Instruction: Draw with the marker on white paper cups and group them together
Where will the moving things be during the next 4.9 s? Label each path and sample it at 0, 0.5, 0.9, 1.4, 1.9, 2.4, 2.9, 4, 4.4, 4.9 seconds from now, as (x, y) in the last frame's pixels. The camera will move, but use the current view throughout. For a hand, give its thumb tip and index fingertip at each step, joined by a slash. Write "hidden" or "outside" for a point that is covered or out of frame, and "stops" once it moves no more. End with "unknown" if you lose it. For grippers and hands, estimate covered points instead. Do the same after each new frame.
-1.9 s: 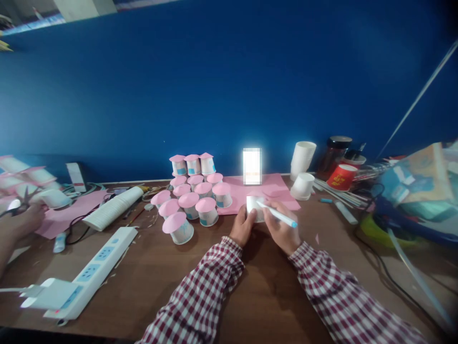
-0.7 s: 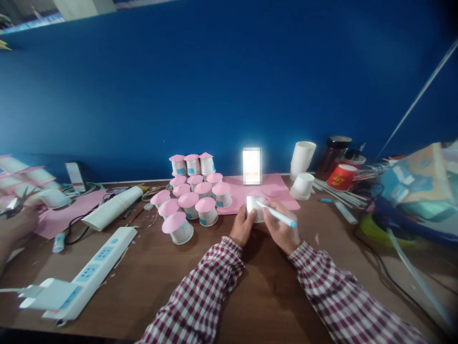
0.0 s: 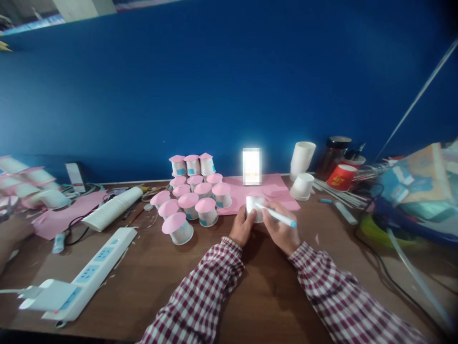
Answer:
white marker with blue end: (276, 214) (278, 214) (279, 214) (279, 214) (280, 214) (278, 214) (279, 214) (278, 213) (284, 209) (278, 216)
left hand: (254, 209)/(255, 205) (253, 209)/(255, 205) (254, 209)/(255, 205) (254, 209)/(255, 205) (254, 209)/(255, 205) (254, 209)/(256, 206) (255, 209)/(256, 206) (255, 209)/(257, 205) (243, 204)/(249, 202) (241, 202)/(250, 201)
right hand: (264, 210)/(264, 207) (266, 210)/(265, 208) (267, 209)/(266, 207) (267, 208)/(266, 206) (268, 208)/(267, 205) (266, 209)/(265, 207) (267, 209)/(266, 206) (267, 209)/(266, 206) (273, 204)/(271, 201) (265, 210)/(265, 208)

